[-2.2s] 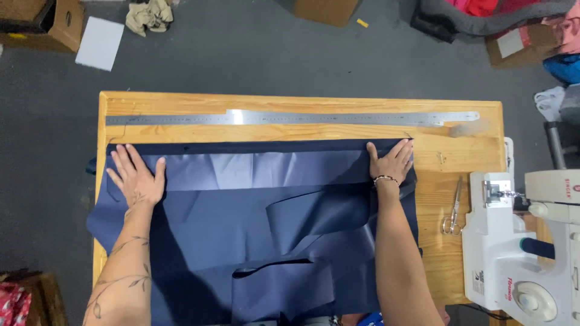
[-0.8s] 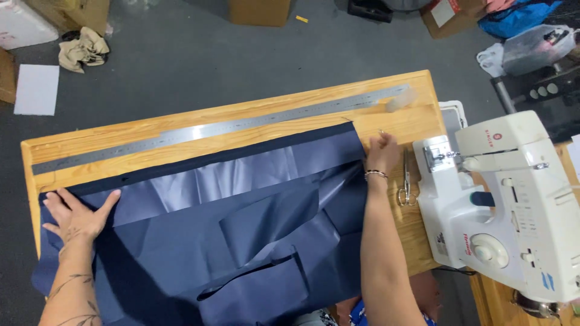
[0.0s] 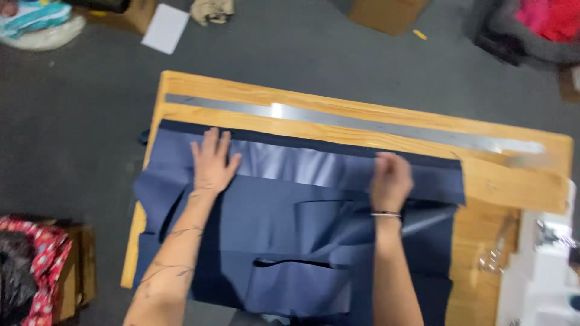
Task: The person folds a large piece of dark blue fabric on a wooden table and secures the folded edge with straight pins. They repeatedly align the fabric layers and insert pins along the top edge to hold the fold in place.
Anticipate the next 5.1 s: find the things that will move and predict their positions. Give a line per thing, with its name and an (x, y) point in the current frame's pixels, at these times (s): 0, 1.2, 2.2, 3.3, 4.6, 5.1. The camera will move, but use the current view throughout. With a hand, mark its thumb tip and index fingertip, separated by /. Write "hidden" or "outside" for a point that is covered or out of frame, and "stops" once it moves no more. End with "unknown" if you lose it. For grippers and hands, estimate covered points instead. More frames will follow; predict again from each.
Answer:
dark blue fabric: (295, 222) (295, 222) (295, 222) (295, 222) (296, 209) (295, 207)
straight pin: hidden hidden (236, 133) (236, 134) (230, 130) (225, 129)
left hand: (238, 156)/(228, 133) (212, 124)/(175, 114) (215, 125)/(174, 113) (215, 125)/(176, 114) (216, 128)/(223, 129) (219, 130)/(225, 129)
right hand: (381, 160)/(382, 156) (236, 147)/(241, 148) (234, 136)/(236, 134) (240, 136)/(240, 135) (231, 130)/(235, 132) (223, 129)/(231, 127)

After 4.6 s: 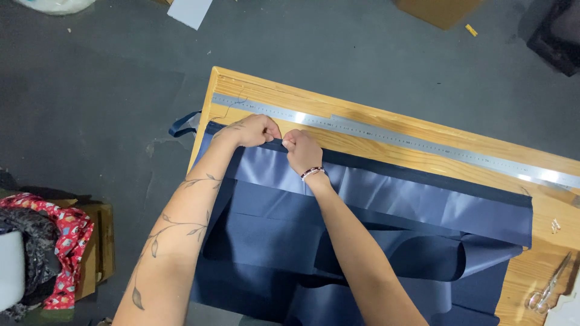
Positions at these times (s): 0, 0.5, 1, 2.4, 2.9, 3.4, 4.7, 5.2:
left hand: (271, 140)/(277, 140) (272, 141)/(279, 141) (246, 142)/(226, 123) (248, 151)/(241, 131) (313, 163)/(306, 147) (347, 178)/(332, 156) (494, 233)/(503, 211) (504, 254)/(508, 212)
right hand: (284, 141)/(286, 143) (277, 141)/(285, 138) (266, 165)/(273, 143) (287, 179)/(292, 153) (543, 233)/(557, 232) (555, 230)/(560, 234) (556, 219)/(551, 218) (539, 210)/(538, 211)

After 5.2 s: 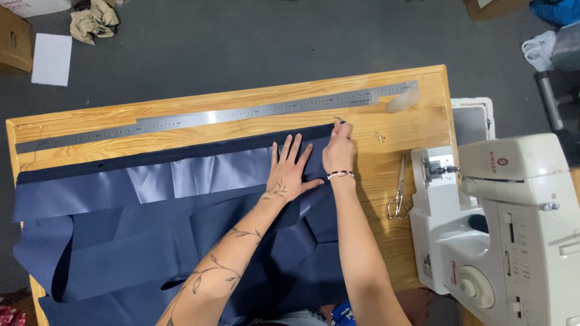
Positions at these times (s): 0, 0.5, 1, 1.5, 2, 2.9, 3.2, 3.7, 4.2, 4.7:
left hand: (322, 183)/(311, 145) (313, 177)/(291, 135) (304, 170)/(281, 136) (283, 151)/(276, 136) (282, 154)/(275, 136) (314, 157)/(311, 129) (313, 159)/(314, 129) (312, 159)/(313, 130) (306, 160)/(296, 130) (286, 158)/(274, 136)
right hand: (336, 133)/(338, 134) (335, 134)/(336, 132) (335, 133)/(337, 132) (335, 133)/(337, 132) (335, 134)/(337, 133) (335, 134)/(337, 133) (336, 135)/(337, 134) (329, 139)/(328, 140) stops

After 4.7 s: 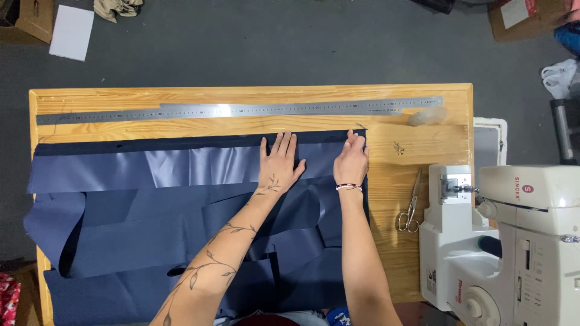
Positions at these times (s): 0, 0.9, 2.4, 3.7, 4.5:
left hand: (305, 158)/(295, 136) (299, 159)/(292, 135) (288, 134)/(283, 136) (286, 138)/(291, 134) (287, 137)/(292, 132)
right hand: (348, 145)/(347, 144) (347, 136)/(349, 135) (301, 137)/(304, 135) (300, 137)/(304, 133) (297, 138)/(299, 133)

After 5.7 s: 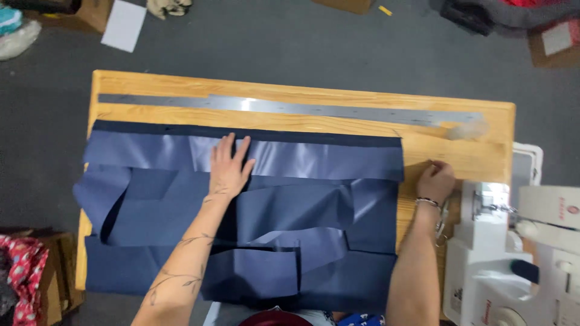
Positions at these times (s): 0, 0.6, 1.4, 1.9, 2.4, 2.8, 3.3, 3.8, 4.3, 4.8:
straight pin: hidden hidden hidden hidden hidden hidden hidden (268, 143) (261, 131) (257, 130)
left hand: (251, 160)/(248, 137) (228, 151)/(214, 131) (218, 129)/(181, 120) (219, 131)/(176, 123) (204, 133)/(173, 121) (244, 150)/(239, 130) (246, 146)/(244, 128) (246, 147)/(244, 127) (246, 146)/(243, 127) (250, 133)/(249, 129)
right hand: (433, 167)/(435, 164) (441, 175)/(442, 173) (324, 144)/(326, 142) (331, 147)/(332, 147) (324, 142)/(328, 145) (248, 146)/(252, 148) (250, 146)/(255, 148) (269, 146)/(268, 146) (262, 134)/(261, 131) (261, 135)/(261, 131)

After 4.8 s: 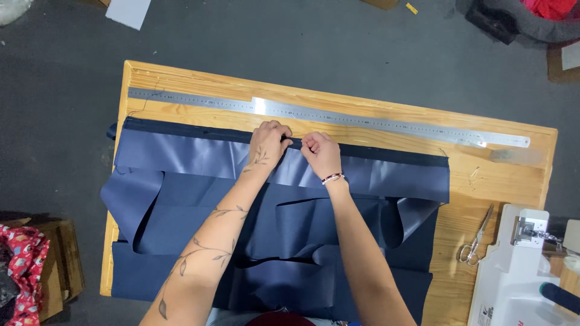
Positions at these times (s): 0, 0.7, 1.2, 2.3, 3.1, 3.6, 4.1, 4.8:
straight pin: (300, 141) (299, 140) (299, 139) (297, 140) (281, 138) hidden hidden hidden
left hand: (289, 143)/(289, 138) (287, 141)/(289, 142) (288, 139)/(293, 134) (287, 139)/(296, 139) (268, 144)/(268, 130) (246, 159)/(227, 131) (209, 148)/(192, 128) (201, 149)/(188, 128)
right hand: (304, 147)/(304, 143) (303, 146)/(304, 143) (302, 146)/(303, 141) (300, 142)/(300, 142) (289, 151)/(290, 140) (272, 160)/(284, 138) (261, 152)/(265, 133) (206, 124)/(202, 123)

